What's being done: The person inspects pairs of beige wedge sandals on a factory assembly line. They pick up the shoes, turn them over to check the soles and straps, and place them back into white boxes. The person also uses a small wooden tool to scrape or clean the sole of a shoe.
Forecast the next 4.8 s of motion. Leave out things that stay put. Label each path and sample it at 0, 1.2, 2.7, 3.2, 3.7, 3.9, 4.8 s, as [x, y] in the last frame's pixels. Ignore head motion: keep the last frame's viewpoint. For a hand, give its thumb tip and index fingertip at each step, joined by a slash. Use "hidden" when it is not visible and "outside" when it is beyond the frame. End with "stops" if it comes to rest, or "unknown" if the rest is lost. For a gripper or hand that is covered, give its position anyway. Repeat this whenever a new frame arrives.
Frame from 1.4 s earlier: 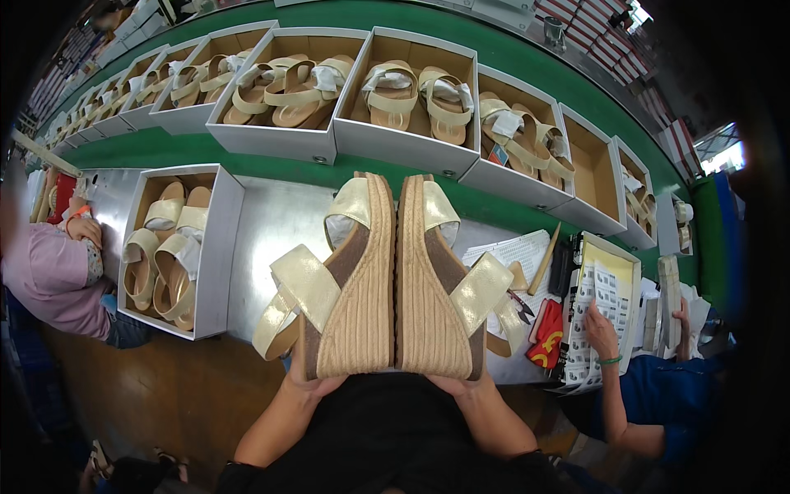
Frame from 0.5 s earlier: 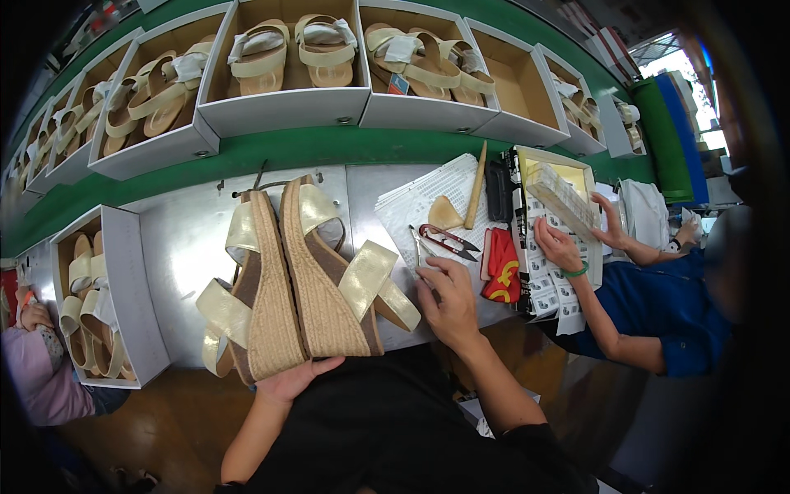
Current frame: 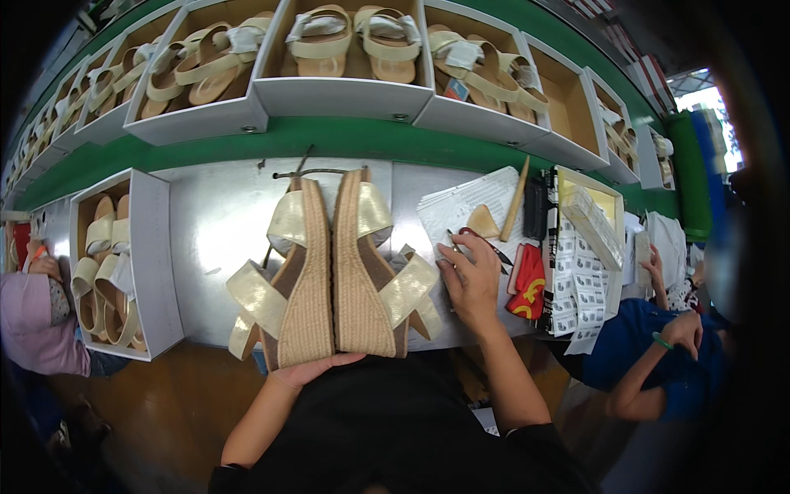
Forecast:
beige wedge sandal with gold straps: [294, 278] hidden [235, 211] [241, 223] [243, 227] [257, 220] [280, 199]
beige wedge sandal with gold straps: [370, 269] [352, 264] [370, 204] [398, 211] [470, 161] [552, 120] [553, 94]
right hand: [444, 265]/[444, 248] [358, 250]/[357, 227] [395, 282]/[436, 227] [418, 289]/[454, 259] [500, 220]/[482, 186] [579, 162]/[550, 138] [544, 120]/[554, 109]

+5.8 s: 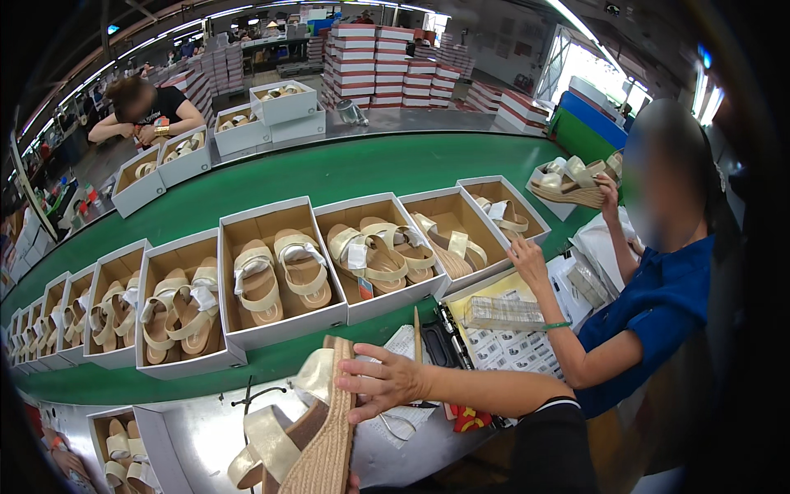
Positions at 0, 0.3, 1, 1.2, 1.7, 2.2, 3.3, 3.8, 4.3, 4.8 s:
beige wedge sandal with gold straps: [311, 426] [329, 382] [456, 226] [442, 208] [360, 121] [165, 181] [121, 221] hidden hidden hidden
beige wedge sandal with gold straps: [447, 247] [447, 247] [447, 247] [430, 214] [381, 138] [162, 184] [106, 233] hidden hidden hidden
beige wedge sandal with gold straps: [364, 258] [364, 258] [364, 258] [364, 258] [364, 258] hidden [357, 242] [255, 439] [251, 437] [232, 439]
beige wedge sandal with gold straps: [401, 248] [401, 248] [401, 248] [401, 248] [401, 248] [401, 248] [407, 225] [282, 441] [274, 438] [295, 432]
white open shoebox: [457, 237] [457, 237] [457, 237] [447, 212] [372, 128] [172, 193] [108, 256] stops
left hand: [289, 455]/[344, 457] [299, 458]/[359, 448] [290, 454]/[276, 439] [298, 453]/[279, 437] [301, 449]/[284, 437] [300, 456]/[285, 440] [288, 443]/[279, 434] [241, 485]/[238, 464] [233, 468]/[218, 446] [272, 461]/[241, 431]
right hand: [350, 399]/[338, 417] [376, 363]/[388, 331] [469, 245]/[503, 228] [468, 240]/[461, 247] [441, 150]/[432, 162] [235, 157]/[238, 170] [397, 258]/[411, 265] [293, 457]/[291, 446] [261, 449]/[252, 432] [321, 462]/[319, 420]

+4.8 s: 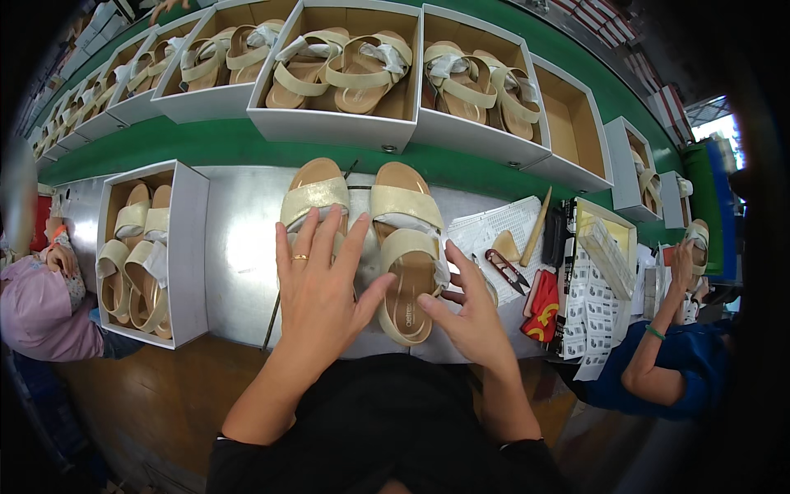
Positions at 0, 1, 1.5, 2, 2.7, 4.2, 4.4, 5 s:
beige wedge sandal with gold straps: [315, 235] [322, 251] [329, 262] [325, 266] [311, 263] [291, 245] [305, 256] [311, 264]
beige wedge sandal with gold straps: [406, 251] [416, 250] [423, 255] [436, 257] [433, 252] [467, 234] [507, 191] [579, 149]
left hand: [377, 279]/[362, 224] [290, 284]/[318, 258] [285, 318]/[323, 275] [290, 307]/[317, 278] [264, 304]/[276, 251] [249, 261]/[246, 226] [267, 262]/[271, 242] [283, 269]/[280, 262]
right hand: [427, 300]/[444, 248] [439, 272]/[400, 261] [450, 289]/[400, 276] [461, 292]/[408, 272] [502, 272]/[479, 230] [502, 242]/[489, 219] [568, 198]/[556, 179] [607, 135]/[612, 127]

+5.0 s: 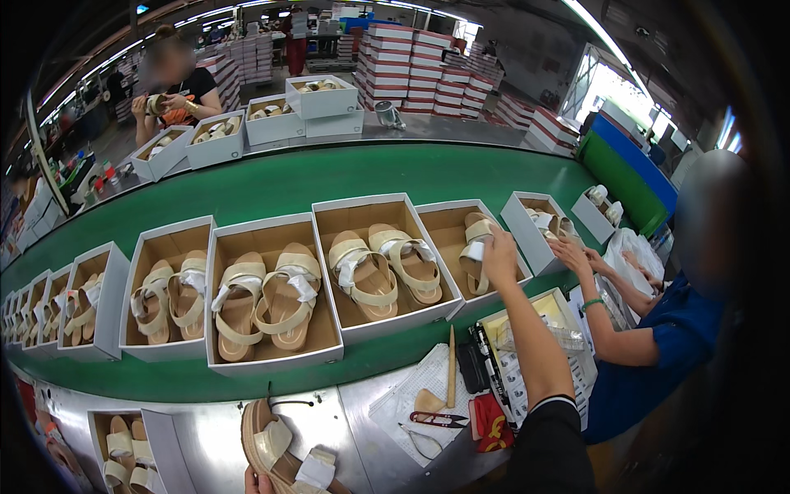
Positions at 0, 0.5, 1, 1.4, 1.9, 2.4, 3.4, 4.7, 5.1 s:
beige wedge sandal with gold straps: [284, 457] [309, 416] [488, 216] [479, 246] [464, 210] [322, 133] [100, 214] [100, 214] hidden
beige wedge sandal with gold straps: [363, 274] [363, 274] [363, 274] [363, 274] [363, 274] [363, 274] [363, 274] [292, 466] [277, 466]
beige wedge sandal with gold straps: [406, 262] [406, 262] [406, 262] [406, 262] [406, 262] [406, 262] [402, 250] [317, 455] [298, 479]
white open shoebox: [472, 253] [472, 253] [472, 253] [472, 253] [466, 217] [327, 147] [106, 218] stops
left hand: [262, 471]/[257, 463] [288, 441]/[329, 440] [297, 460]/[290, 446] [314, 464]/[301, 449] [318, 462]/[306, 450] [330, 455]/[318, 445] [315, 458]/[304, 447] [288, 485]/[255, 454] [267, 487]/[249, 462]
right hand: [488, 238]/[490, 227] [357, 410]/[343, 422] [467, 248]/[496, 232] [465, 277]/[485, 257] [479, 241]/[479, 231] [387, 150]/[381, 157] [396, 263]/[413, 264] [336, 475]/[327, 461] [320, 483]/[309, 466]

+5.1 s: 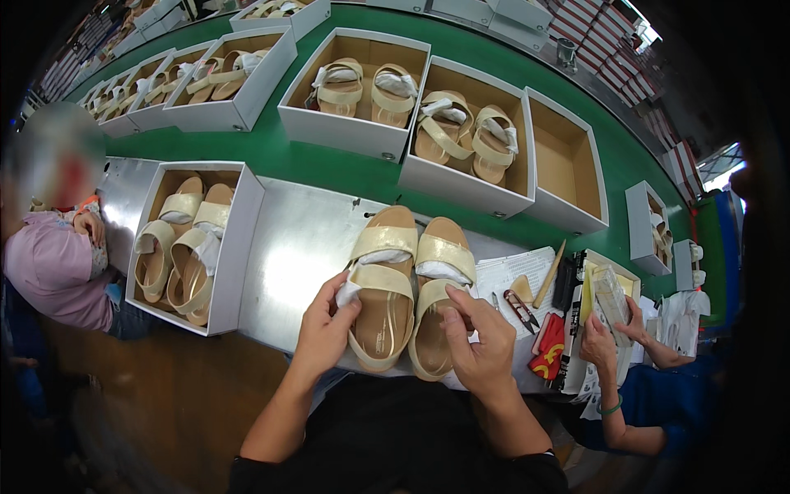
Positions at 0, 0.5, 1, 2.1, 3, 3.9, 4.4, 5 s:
beige wedge sandal with gold straps: [441, 294] [446, 285] [446, 285] [441, 292] [465, 296] [439, 320] [484, 365] [471, 373]
small metal nippers: [497, 305] [497, 305] [497, 305] [497, 305] [497, 305] [497, 305] [497, 305] [518, 318]
left hand: [360, 302]/[351, 270] [350, 321]/[346, 278] [352, 302]/[343, 263] [360, 290]/[314, 263] [336, 304]/[357, 291] [366, 344]/[357, 243] [459, 380]/[477, 296] [459, 376]/[479, 307]
right hand: [445, 313]/[449, 288] [423, 325]/[425, 273] [468, 316]/[489, 278] [444, 315]/[445, 295] [476, 317]/[435, 303] [453, 311]/[418, 297] [463, 393]/[457, 373] [516, 333]/[524, 328]

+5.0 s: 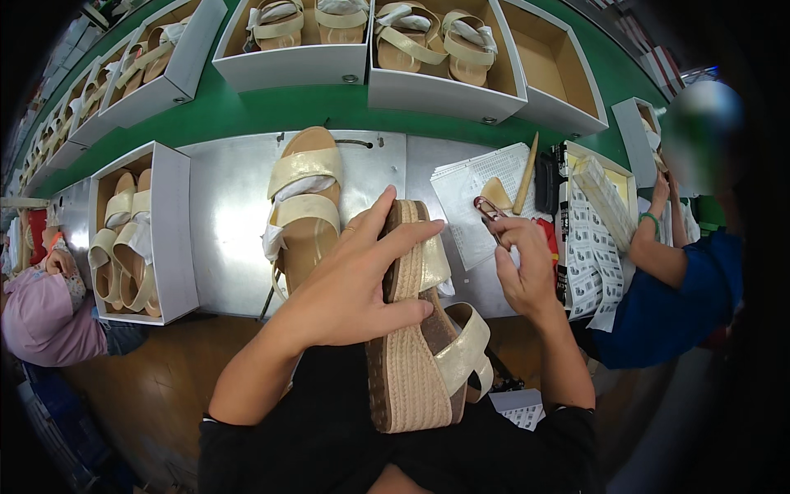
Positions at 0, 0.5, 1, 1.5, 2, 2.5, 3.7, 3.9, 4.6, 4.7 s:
beige wedge sandal with gold straps: [417, 321] [417, 325] [416, 323] [417, 323] [413, 325] [413, 324] [411, 325] [411, 325] [407, 323] [398, 298]
small metal nippers: [494, 231] [458, 312] [467, 310] [458, 313] [466, 313] [454, 319] [443, 325] [441, 326] [456, 333] [469, 321]
left hand: [423, 315]/[434, 226] [424, 290]/[434, 228] stops
right hand: [495, 250]/[503, 243] [461, 321]/[494, 313] [478, 316]/[503, 313] [464, 323]/[493, 320] [477, 322]/[506, 320] [464, 326]/[494, 330] [452, 333]/[478, 332] [453, 334]/[480, 335] [458, 342]/[485, 339] [461, 329]/[489, 328]

